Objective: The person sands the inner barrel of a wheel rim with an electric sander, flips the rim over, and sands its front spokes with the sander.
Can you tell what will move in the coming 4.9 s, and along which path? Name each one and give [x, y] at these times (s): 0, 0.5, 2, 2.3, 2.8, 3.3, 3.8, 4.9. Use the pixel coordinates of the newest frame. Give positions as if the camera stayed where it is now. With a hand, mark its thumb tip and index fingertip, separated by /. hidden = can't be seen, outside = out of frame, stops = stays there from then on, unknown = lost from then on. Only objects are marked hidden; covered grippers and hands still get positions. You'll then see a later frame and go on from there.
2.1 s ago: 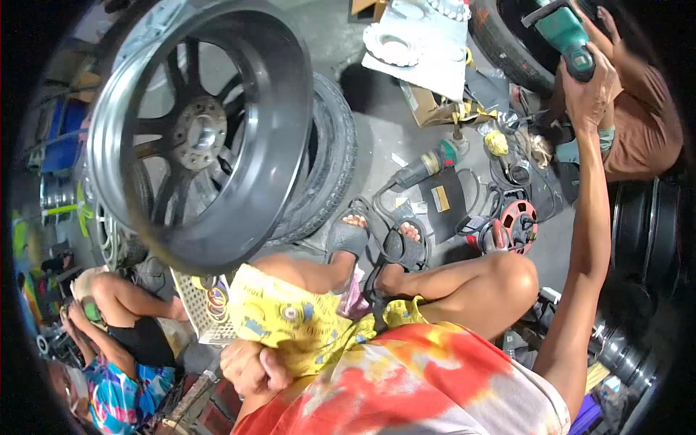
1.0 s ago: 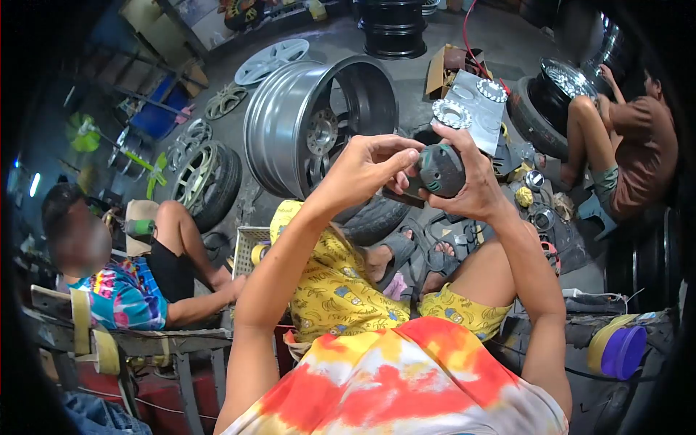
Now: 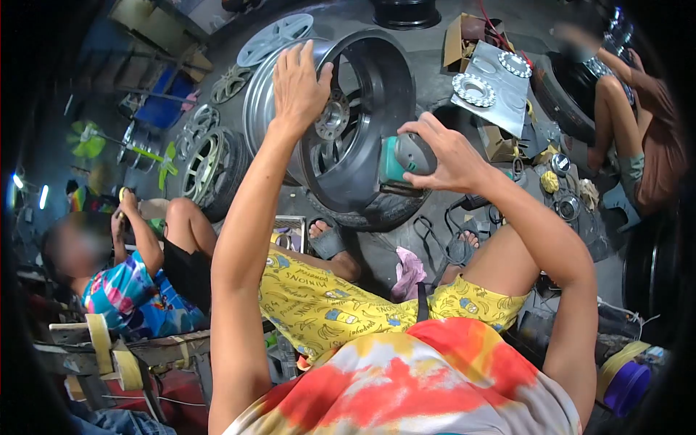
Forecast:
teal electric palm sander: [405, 161] [353, 104] [326, 93] [355, 97] [351, 119] [354, 110] [354, 110] [346, 124]
left hand: [331, 60]/[319, 44] [293, 62]/[284, 56] [296, 73]/[286, 65] [288, 70]/[278, 71] [289, 71]/[281, 70] [292, 70]/[282, 68] [297, 69]/[287, 67] [290, 67]/[282, 66]
right hand: [411, 172]/[405, 128] [351, 106]/[369, 85] [323, 95]/[346, 71] [348, 100]/[374, 83] [344, 124]/[370, 105] [346, 111]/[377, 97] [348, 110]/[378, 99] [343, 132]/[361, 108]

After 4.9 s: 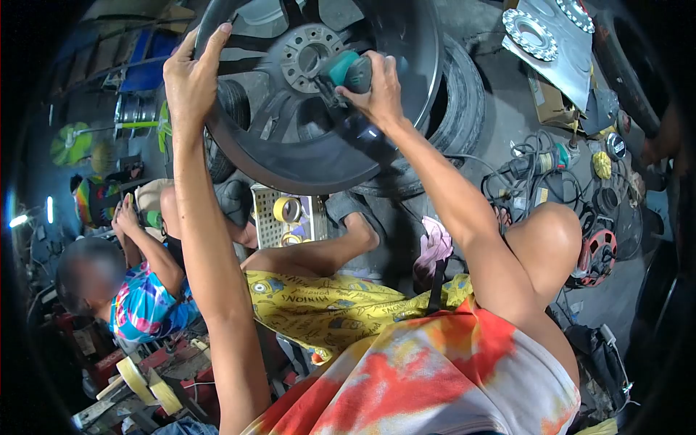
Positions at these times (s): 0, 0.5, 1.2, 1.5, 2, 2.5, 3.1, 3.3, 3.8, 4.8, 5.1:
teal electric palm sander: [345, 75] [333, 82] [320, 69] [314, 77] [312, 69] [305, 41] [326, 73] [338, 58] [332, 66] [342, 65] [333, 56]
left hand: [226, 25]/[220, 24] [226, 27]/[216, 24] [231, 31]/[221, 27] [228, 32]/[219, 27] [232, 31]/[223, 28] [221, 27]/[214, 27] [206, 32]/[201, 33] [214, 29]/[209, 32] [221, 30]/[213, 30] [221, 30]/[220, 30] [218, 28]/[211, 25]
right hand: [341, 87]/[365, 51] [334, 93]/[352, 57] [316, 85]/[339, 44] [311, 90]/[335, 49] [308, 85]/[336, 45] [303, 55]/[327, 14] [325, 86]/[342, 46] [343, 72]/[347, 33] [330, 75]/[351, 38] [339, 72]/[360, 37] [324, 64]/[346, 29]

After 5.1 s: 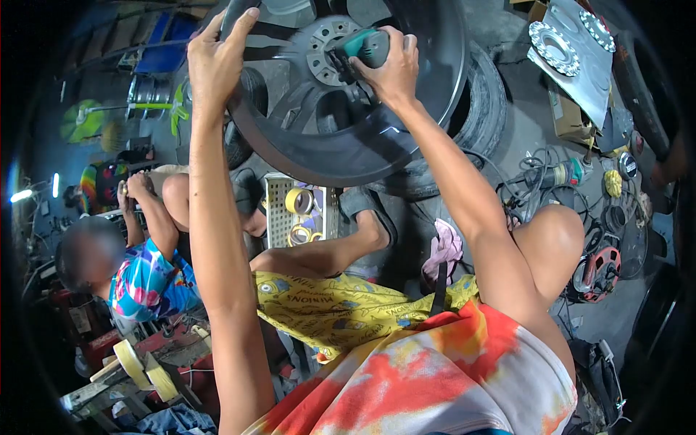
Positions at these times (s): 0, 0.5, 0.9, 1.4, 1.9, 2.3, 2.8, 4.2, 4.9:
teal electric palm sander: [362, 51] [361, 73] [349, 78] [360, 80] [379, 57] [391, 45] [390, 55] [352, 66] [362, 21]
left hand: [253, 10]/[244, 8] [242, 11]/[235, 13] [247, 11]/[240, 11] [231, 12]/[228, 14] [240, 12]/[233, 16] [249, 11]/[240, 13] [248, 8]/[239, 11] [237, 18]/[232, 17] [244, 14]/[238, 14]
right hand: [353, 59]/[377, 26] [358, 86]/[373, 52] [350, 95]/[361, 53] [359, 91]/[370, 57] [373, 60]/[403, 37] [383, 49]/[412, 28] [381, 58]/[410, 36] [353, 80]/[371, 43] [361, 29]/outside

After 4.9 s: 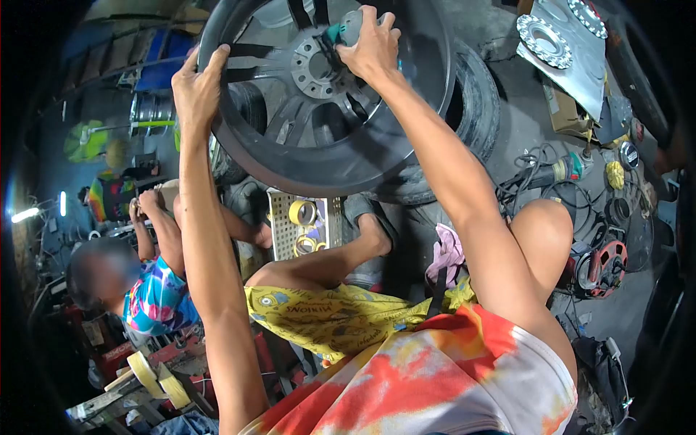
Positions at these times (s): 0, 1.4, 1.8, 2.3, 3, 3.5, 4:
teal electric palm sander: [343, 35] [358, 85] [360, 87] [323, 93] [329, 77] [321, 76] [316, 69]
right hand: [343, 42]/[367, 8] [356, 97]/[373, 62] [357, 96]/[378, 63] [329, 111]/[336, 67] [326, 89]/[345, 52] [320, 91]/[338, 50] [317, 79]/[341, 40]

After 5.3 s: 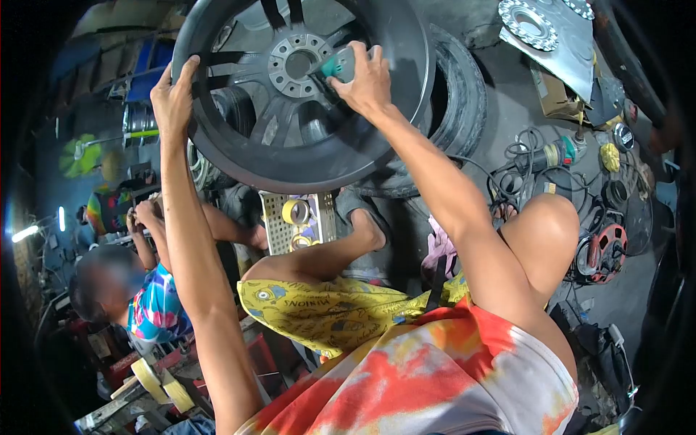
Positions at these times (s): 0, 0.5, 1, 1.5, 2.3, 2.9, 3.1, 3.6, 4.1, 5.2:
teal electric palm sander: [335, 67] [320, 54] [347, 94] [320, 81] [327, 84] [323, 77] [326, 77] [327, 80] [383, 90] hidden
silver double-spoke wheel rim: [303, 72] [295, 75] [264, 100] [276, 86] [280, 87] [274, 89] [276, 90] [280, 86] [268, 112] [334, 98]
left hand: [195, 54]/[193, 54] [200, 53]/[194, 48] [211, 63]/[204, 42] [218, 55]/[207, 41] [221, 55]/[209, 40] [220, 55]/[208, 36] [221, 55]/[208, 36] [221, 53]/[209, 36] [235, 42]/[217, 27] [203, 17]/[192, 16]
right hand: [331, 77]/[350, 43] [338, 66]/[314, 35] [353, 96]/[339, 57] [329, 85]/[314, 49] [331, 90]/[308, 54] [343, 90]/[310, 61] [345, 87]/[314, 63] [349, 96]/[318, 63] [389, 92]/[367, 46] unknown

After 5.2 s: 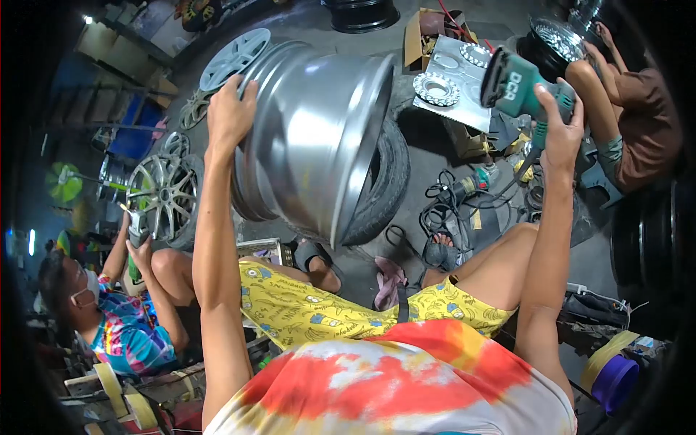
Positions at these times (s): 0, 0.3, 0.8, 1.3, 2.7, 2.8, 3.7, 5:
teal electric palm sander: [524, 92] [561, 104] [562, 117] [552, 102] [560, 117] [558, 116] [541, 109] [508, 93]
silver double-spoke wheel rim: [310, 139] [359, 145] [350, 128] [338, 116] [372, 191] [372, 195] [378, 205] [369, 196]
left hand: [254, 78]/[241, 75] [296, 116]/[282, 120] [278, 100]/[270, 111] [254, 75]/[256, 70] [368, 289]/[374, 279] [365, 291]/[373, 281] [364, 249]/[350, 251] [440, 202]/[422, 191]
right hand: [540, 85]/[554, 79] [579, 102]/[584, 102] [579, 119]/[580, 117] [571, 105]/[569, 100] [589, 123]/[578, 115] [589, 121]/[578, 113] [570, 107]/[553, 95] [537, 88]/[524, 81]

